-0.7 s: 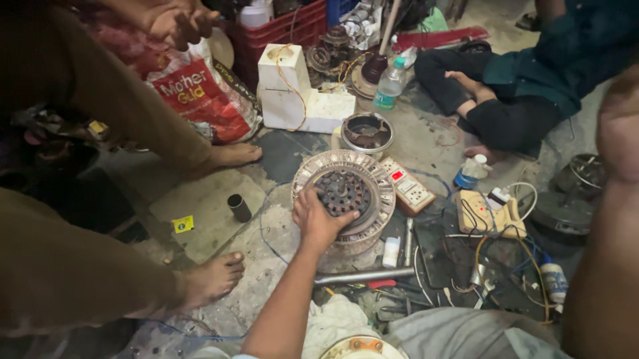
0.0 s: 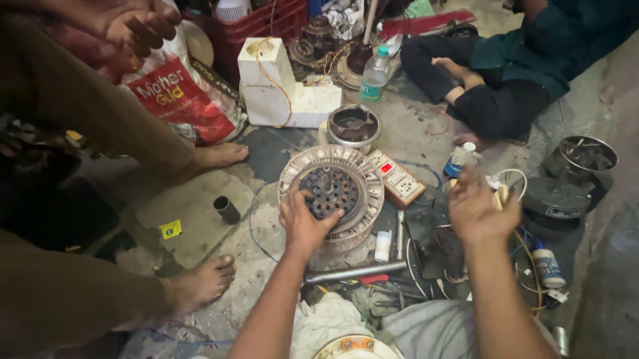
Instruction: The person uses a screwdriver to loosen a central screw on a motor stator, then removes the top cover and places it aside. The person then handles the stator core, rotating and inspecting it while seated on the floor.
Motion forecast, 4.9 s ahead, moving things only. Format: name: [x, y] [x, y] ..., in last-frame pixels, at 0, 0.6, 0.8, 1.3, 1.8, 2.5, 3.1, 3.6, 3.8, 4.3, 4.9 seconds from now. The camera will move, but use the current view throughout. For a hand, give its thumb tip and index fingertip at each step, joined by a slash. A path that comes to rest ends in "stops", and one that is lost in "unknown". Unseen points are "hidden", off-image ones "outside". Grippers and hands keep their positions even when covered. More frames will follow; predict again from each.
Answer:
left hand: [341, 216]/[306, 190] [336, 216]/[297, 183] [331, 217]/[295, 181] [332, 212]/[300, 178] [327, 214]/[295, 176] [343, 217]/[295, 183] [346, 215]/[311, 177] [346, 221]/[307, 172] [335, 231]/[301, 172] [341, 227]/[307, 182] [332, 234]/[304, 197]
right hand: [525, 188]/[483, 161] [388, 223]/[391, 189] [383, 230]/[369, 196] [558, 57]/outside [546, 77]/[552, 64] [374, 219]/[365, 182] [365, 222]/[359, 183] [358, 222]/[362, 184] [350, 226]/[362, 186] [354, 224]/[360, 185] [397, 195]/[420, 160]

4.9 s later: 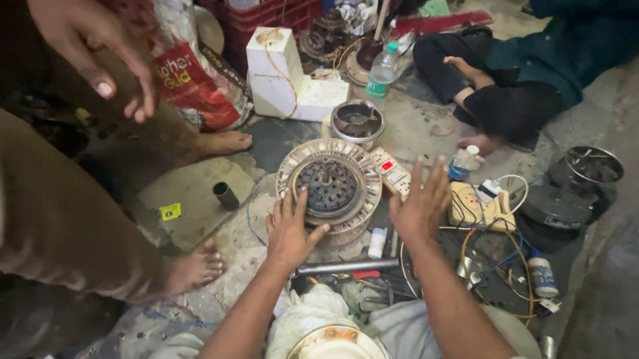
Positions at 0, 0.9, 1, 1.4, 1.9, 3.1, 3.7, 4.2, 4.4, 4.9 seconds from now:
left hand: [328, 228]/[302, 189] [327, 231]/[304, 190] [327, 231]/[304, 190] [328, 233]/[305, 191] [327, 232]/[304, 191] [298, 261]/[291, 243] [312, 286]/[314, 263] [306, 254]/[299, 239] [306, 209]/[296, 190] [347, 207]/[317, 163]

